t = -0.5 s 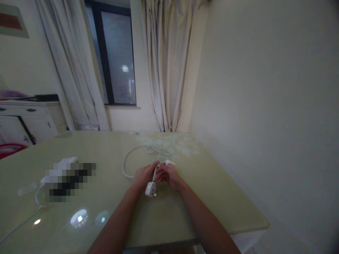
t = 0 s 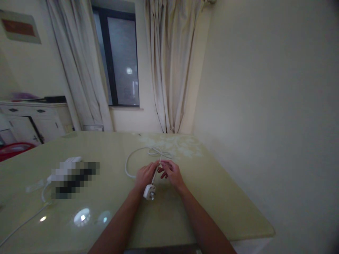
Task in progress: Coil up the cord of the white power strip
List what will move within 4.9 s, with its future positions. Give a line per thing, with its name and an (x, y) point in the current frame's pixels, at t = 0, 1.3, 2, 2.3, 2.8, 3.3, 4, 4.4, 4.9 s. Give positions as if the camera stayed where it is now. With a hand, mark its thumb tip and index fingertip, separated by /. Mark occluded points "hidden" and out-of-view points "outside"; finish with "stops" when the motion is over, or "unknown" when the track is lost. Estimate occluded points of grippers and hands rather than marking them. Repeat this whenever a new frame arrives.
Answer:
white power strip with cord: (165, 161) (167, 162) (148, 168) (155, 164) (161, 160) (157, 161) (146, 158) (142, 160) (142, 159)
left hand: (156, 169)/(159, 162) (153, 164)/(153, 160) (160, 173)/(165, 168) (164, 178)/(171, 169) (165, 167)/(167, 171) (164, 165)/(162, 164) (153, 161)/(150, 159) (155, 164)/(149, 161) (155, 163)/(149, 160)
right hand: (162, 163)/(160, 163) (159, 165)/(158, 162) (162, 164)/(159, 167) (166, 163)/(165, 164) (168, 163)/(171, 160) (165, 163)/(166, 159) (159, 167)/(159, 163) (155, 169)/(155, 169) (156, 169)/(156, 170)

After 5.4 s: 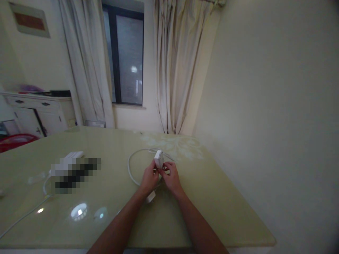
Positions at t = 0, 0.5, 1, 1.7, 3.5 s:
white power strip with cord: (159, 159) (168, 156) (182, 153) (176, 155) (214, 152)
left hand: (161, 170)/(161, 163) (162, 170)/(161, 169) (170, 187)/(169, 182) (162, 172)/(165, 170) (94, 134)/(101, 143)
right hand: (159, 169)/(160, 165) (167, 165)/(168, 164) (177, 161)/(178, 160) (172, 163)/(172, 163) (205, 153)/(205, 154)

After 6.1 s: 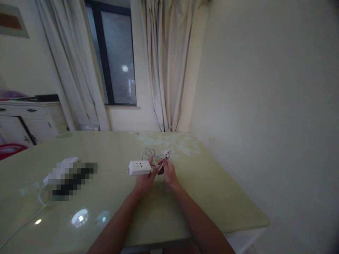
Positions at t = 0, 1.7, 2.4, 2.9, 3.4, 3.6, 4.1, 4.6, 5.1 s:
white power strip with cord: (139, 167) (142, 191) (125, 161) (124, 165) (85, 169) (95, 155) (145, 155) (151, 158) (149, 172)
right hand: (164, 158)/(159, 165) (160, 163)/(159, 170) (159, 164)/(158, 163) (159, 164)/(157, 168) (172, 158)/(171, 161) (172, 159)/(172, 161) (165, 164)/(164, 161) (159, 169)/(160, 163) (170, 164)/(168, 157)

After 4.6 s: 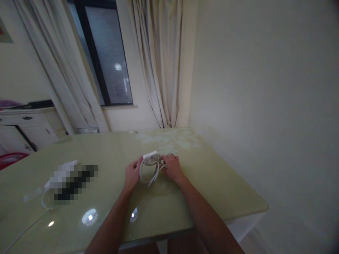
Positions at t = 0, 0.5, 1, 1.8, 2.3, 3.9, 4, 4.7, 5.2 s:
white power strip with cord: (150, 155) (149, 169) (160, 171) (163, 175) (138, 162) (97, 169) stops
left hand: (142, 159)/(142, 167) (141, 165)/(137, 172) (152, 168)/(149, 176) (154, 166)/(154, 158) (115, 161)/(111, 158) (161, 170)/(164, 172) (162, 170)/(165, 173) (162, 171)/(165, 171) (149, 165)/(149, 154)
right hand: (160, 165)/(160, 159) (170, 159)/(168, 153) (163, 160)/(160, 155) (160, 164)/(160, 155) (161, 159)/(161, 157) (147, 181)/(142, 175) (148, 182)/(143, 176) (148, 181)/(142, 178) (151, 172)/(152, 174)

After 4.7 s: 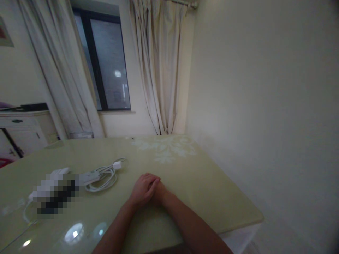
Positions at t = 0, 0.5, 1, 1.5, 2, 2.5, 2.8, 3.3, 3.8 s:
white power strip with cord: (88, 178) (88, 178) (88, 178) (88, 178) (88, 178) (88, 178) (88, 178) (88, 179) (125, 175)
left hand: (158, 180)/(161, 179) (145, 173)/(146, 161) (153, 177)/(154, 165) (160, 180)/(164, 181) unknown
right hand: (143, 191)/(137, 187) (147, 180)/(147, 183) (147, 184)/(145, 185) (154, 184)/(158, 190) (164, 179)/(166, 186) (162, 179)/(166, 188) (157, 177)/(159, 186) (147, 180)/(153, 189) (152, 173)/(153, 169)

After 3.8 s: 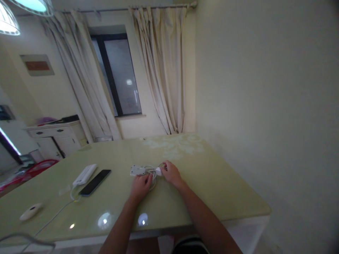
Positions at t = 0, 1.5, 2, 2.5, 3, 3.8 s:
white power strip with cord: (138, 170) (140, 171) (143, 169) stops
left hand: (152, 175)/(151, 183) (147, 172)/(147, 173) (145, 170)/(138, 165) (144, 170)/(139, 165) (147, 172)/(143, 166) (148, 171)/(142, 167)
right hand: (161, 169)/(161, 165) (161, 167)/(161, 168) (162, 164)/(163, 166) (163, 164)/(163, 165) (162, 164)/(162, 165) (158, 169)/(161, 174)

